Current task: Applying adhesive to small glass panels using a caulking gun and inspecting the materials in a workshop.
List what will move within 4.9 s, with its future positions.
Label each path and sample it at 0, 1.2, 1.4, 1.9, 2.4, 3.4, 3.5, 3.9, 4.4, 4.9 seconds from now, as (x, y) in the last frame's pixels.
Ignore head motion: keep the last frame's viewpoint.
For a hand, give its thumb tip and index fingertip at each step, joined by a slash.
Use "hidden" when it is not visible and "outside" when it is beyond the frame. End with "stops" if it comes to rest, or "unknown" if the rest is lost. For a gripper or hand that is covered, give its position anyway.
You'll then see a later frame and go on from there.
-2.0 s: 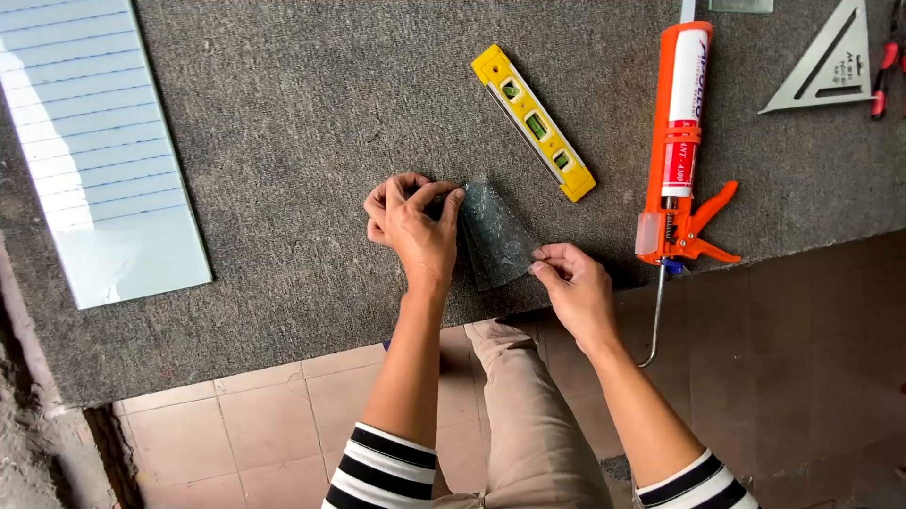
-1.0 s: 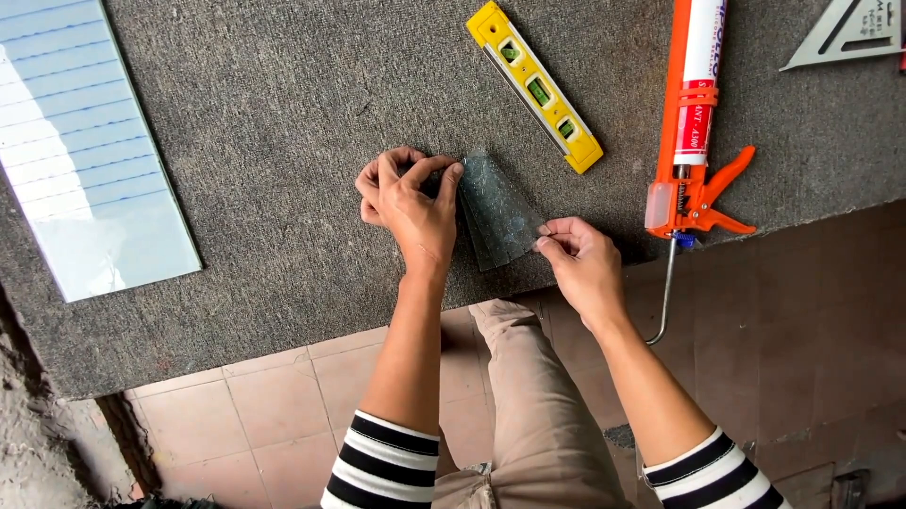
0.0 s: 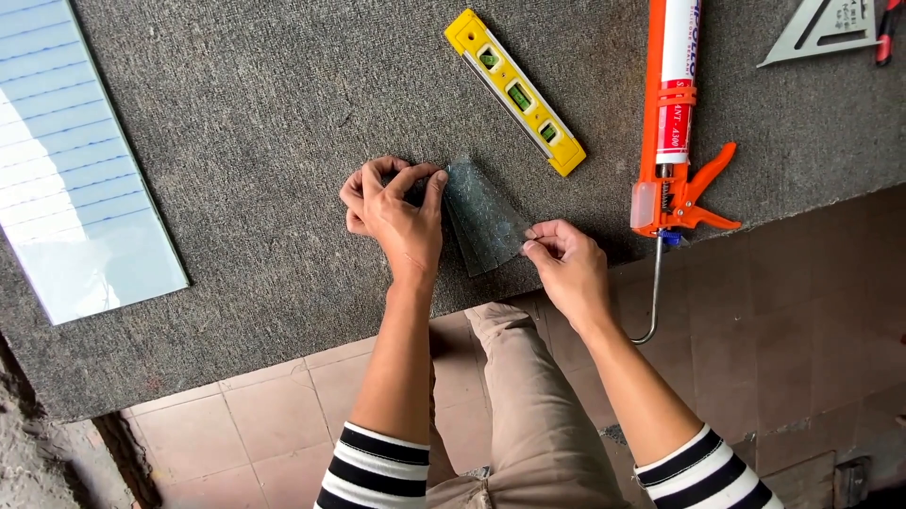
fan-shaped stack of textured glass strips: (483, 218) (485, 219) (486, 219) (485, 218) (483, 218) (463, 206) (461, 205) (460, 204) (472, 206) (472, 208)
left hand: (440, 174)/(434, 175) (444, 173)/(434, 173) (442, 174)/(434, 175) (443, 173)/(434, 175) (442, 174)/(434, 175) (432, 179)/(431, 171) (436, 177)/(431, 172) (440, 176)/(435, 173) (427, 142)/(452, 156) (424, 146)/(447, 164)
right hand: (531, 246)/(527, 235) (521, 257)/(548, 219) (509, 253)/(530, 214) (499, 256)/(507, 227) (500, 256)/(507, 228) (469, 213)/(465, 176) (469, 214)/(464, 177) (469, 218)/(461, 179) (476, 237)/(486, 179) (481, 235)/(492, 177)

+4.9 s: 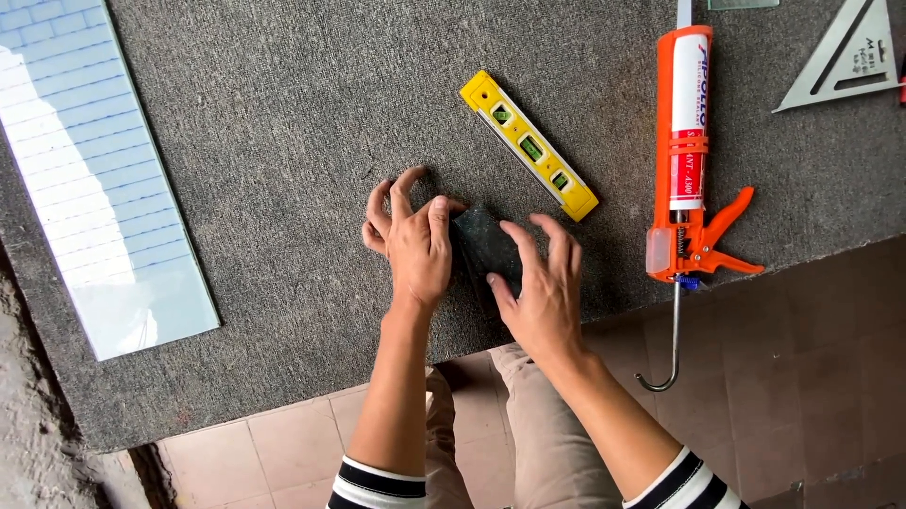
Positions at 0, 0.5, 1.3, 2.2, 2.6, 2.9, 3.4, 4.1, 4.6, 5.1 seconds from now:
left hand: (440, 197)/(462, 211) (446, 232)/(443, 217) (433, 222)/(434, 213) (438, 212)/(435, 210) (440, 211)/(435, 209) (443, 211)/(437, 212) (454, 213)/(449, 214) (469, 216)/(459, 219) stops
right hand: (496, 279)/(505, 224) (511, 295)/(532, 239) (528, 300)/(555, 267) (528, 296)/(553, 272) (524, 296)/(549, 271) (521, 295)/(541, 271) (533, 294)/(547, 272) (546, 287)/(559, 267) stops

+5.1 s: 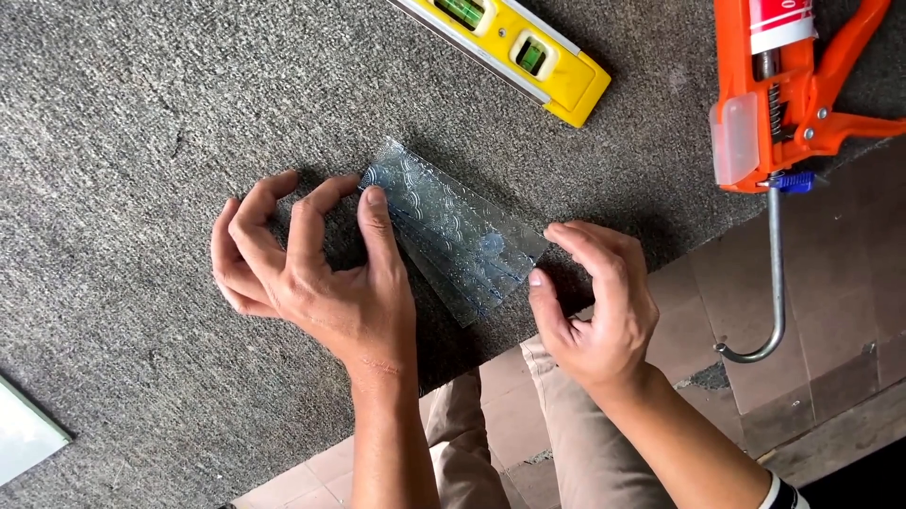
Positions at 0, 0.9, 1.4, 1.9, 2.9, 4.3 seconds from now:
fan-shaped stack of textured glass strips: (450, 232) (448, 258) (448, 258) (448, 258) (500, 277) (542, 464)
left hand: (372, 181)/(359, 189) (322, 311)/(294, 278) outside outside (366, 303)/(404, 215) (309, 399)/(399, 370)

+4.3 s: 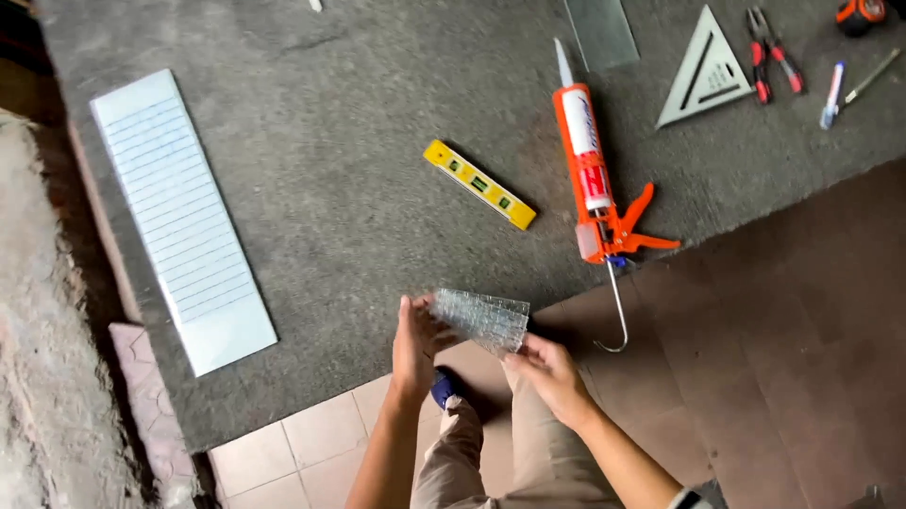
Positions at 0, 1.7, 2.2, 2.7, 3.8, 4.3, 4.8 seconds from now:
fan-shaped stack of textured glass strips: (481, 318) outside outside outside outside outside outside
left hand: (404, 299)/(436, 300) outside unknown
right hand: (503, 359)/(496, 333) outside unknown

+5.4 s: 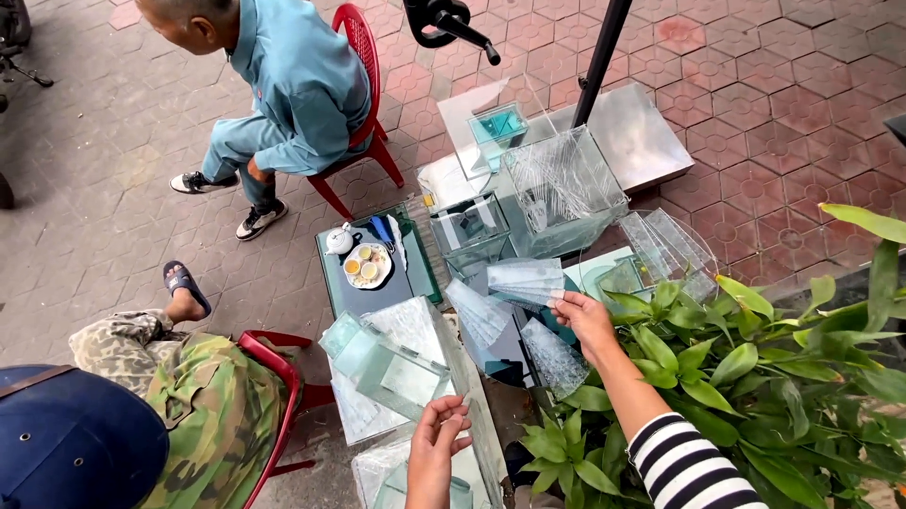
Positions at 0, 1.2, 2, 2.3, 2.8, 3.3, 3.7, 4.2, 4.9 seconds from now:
left hand: (455, 415)/(462, 401) (456, 416)/(460, 406) (461, 417)/(464, 405) (463, 418)/(465, 406) (466, 420)/(465, 407) (468, 423)/(468, 410) (502, 377)/(504, 361) (497, 315)/(482, 292) (493, 308)/(490, 295)
right hand: (556, 305)/(553, 299) (551, 309)/(555, 302) (557, 307)/(562, 306) (556, 307)/(563, 307) (557, 312)/(567, 314) (557, 313)/(570, 314) (587, 305)/(581, 293) (576, 303)/(573, 281) (570, 303)/(566, 280)

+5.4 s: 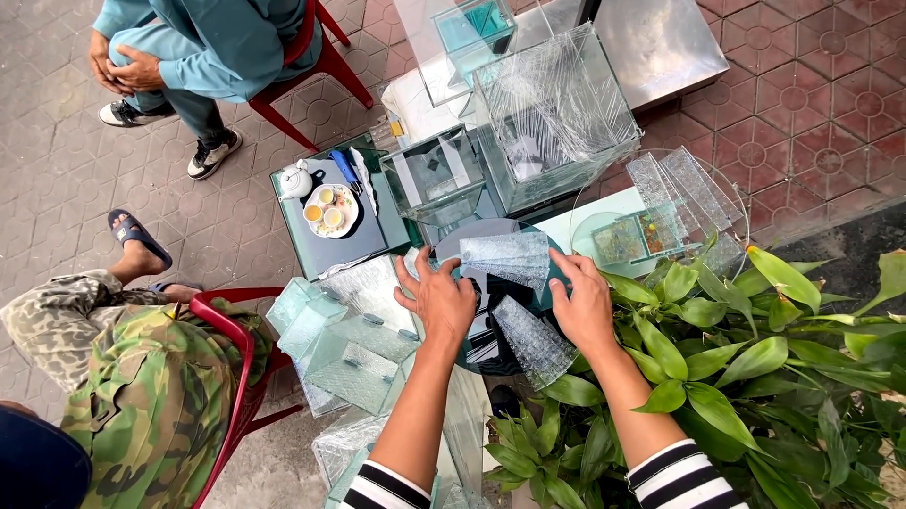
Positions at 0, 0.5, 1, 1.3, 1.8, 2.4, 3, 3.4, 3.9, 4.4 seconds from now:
long textured glass strip: (701, 189) (701, 189) (701, 189) (701, 189) (701, 189) (701, 189) (701, 189) (705, 191) (716, 176) (752, 169)
left hand: (461, 288)/(460, 268) (460, 288)/(460, 268) (464, 290)/(456, 267) (489, 378)/(490, 337) (658, 311)/(662, 274) (668, 320)/(658, 277) (678, 158)/(664, 143) (680, 134)/(651, 143) (701, 122)/(666, 142) (739, 149)/(723, 136)
right hand: (556, 283)/(551, 250) (554, 284)/(551, 250) (555, 285)/(558, 249) (633, 276)/(658, 230) (749, 313)/(775, 290) (760, 237)/(774, 214) (735, 230)/(772, 188) (712, 236)/(745, 176) (736, 207)/(766, 174) (769, 190)/(813, 162)

